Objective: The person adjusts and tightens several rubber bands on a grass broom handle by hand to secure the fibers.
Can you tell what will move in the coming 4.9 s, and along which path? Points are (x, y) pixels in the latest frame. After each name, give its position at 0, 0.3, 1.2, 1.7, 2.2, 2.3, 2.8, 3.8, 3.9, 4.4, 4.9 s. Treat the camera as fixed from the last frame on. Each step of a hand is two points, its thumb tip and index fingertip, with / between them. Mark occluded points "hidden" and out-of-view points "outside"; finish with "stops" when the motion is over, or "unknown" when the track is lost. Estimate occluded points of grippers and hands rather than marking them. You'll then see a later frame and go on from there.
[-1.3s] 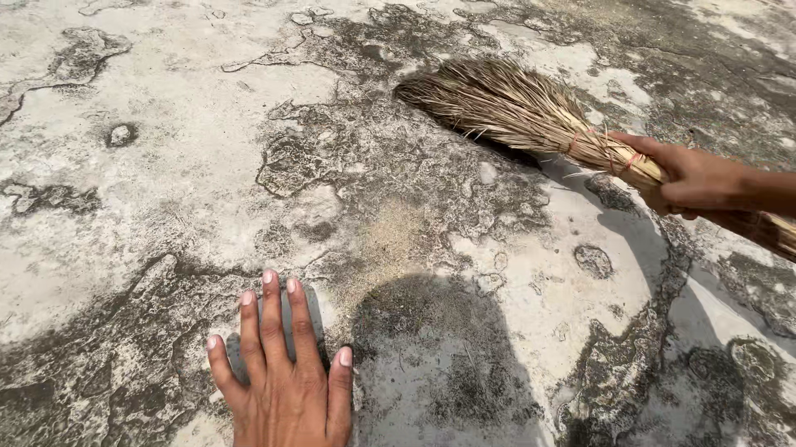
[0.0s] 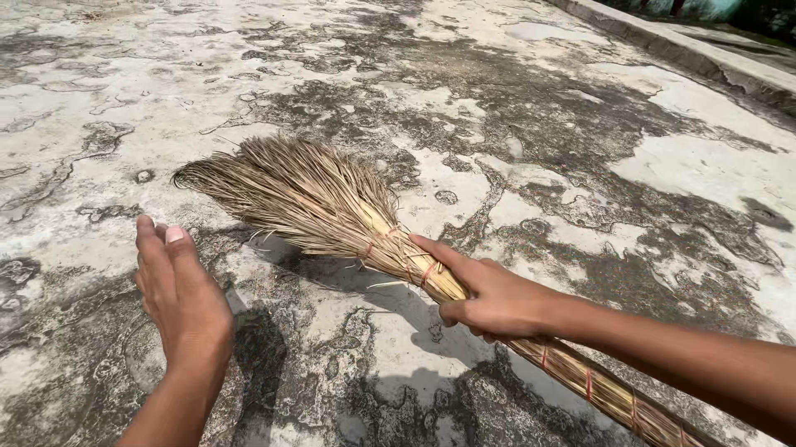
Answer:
grass broom: (435, 281) (196, 426) (433, 316) outside (359, 340) (387, 374) (527, 343) (562, 426) (549, 369) outside outside
left hand: (175, 234)/(134, 223) (90, 237)/outside (150, 294)/(62, 260) (162, 328)/(39, 252) (221, 355)/(140, 267) (242, 345)/(167, 258) (335, 351)/(291, 261) (604, 389)/(567, 295) (613, 375)/(575, 286) outside outside
right hand: (431, 322)/(398, 235) outside/(212, 405) (447, 345)/(417, 310) outside (355, 360)/(338, 316) (396, 403)/(369, 361) (536, 372)/(497, 336) outside/(578, 395) outside/(549, 358) outside outside

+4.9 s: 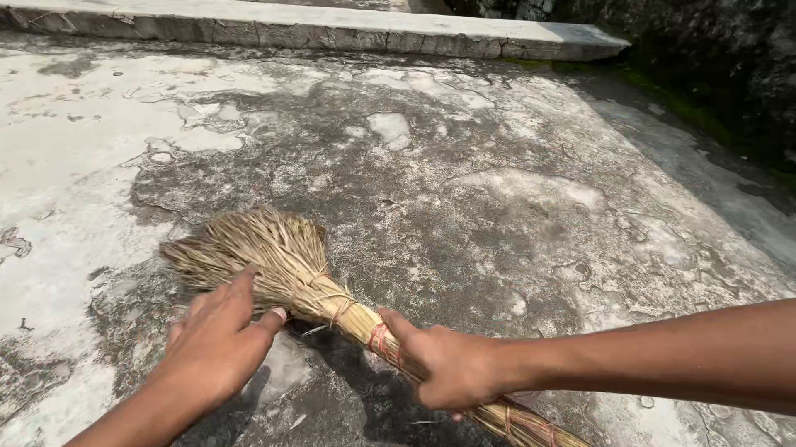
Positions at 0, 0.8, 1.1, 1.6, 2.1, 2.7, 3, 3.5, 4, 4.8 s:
grass broom: (383, 339) (471, 253) (299, 395) (416, 239) outside outside outside (7, 305) outside (200, 204)
left hand: (276, 316)/(243, 269) (272, 362)/(242, 305) (163, 406)/(158, 341) (147, 408)/(105, 356) outside outside outside unknown
right hand: (437, 387)/(400, 308) (472, 301)/(489, 244) outside/(317, 360) (412, 292)/(417, 222) outside outside/(147, 420) outside (2, 357)/outside outside (212, 254)/(218, 197)

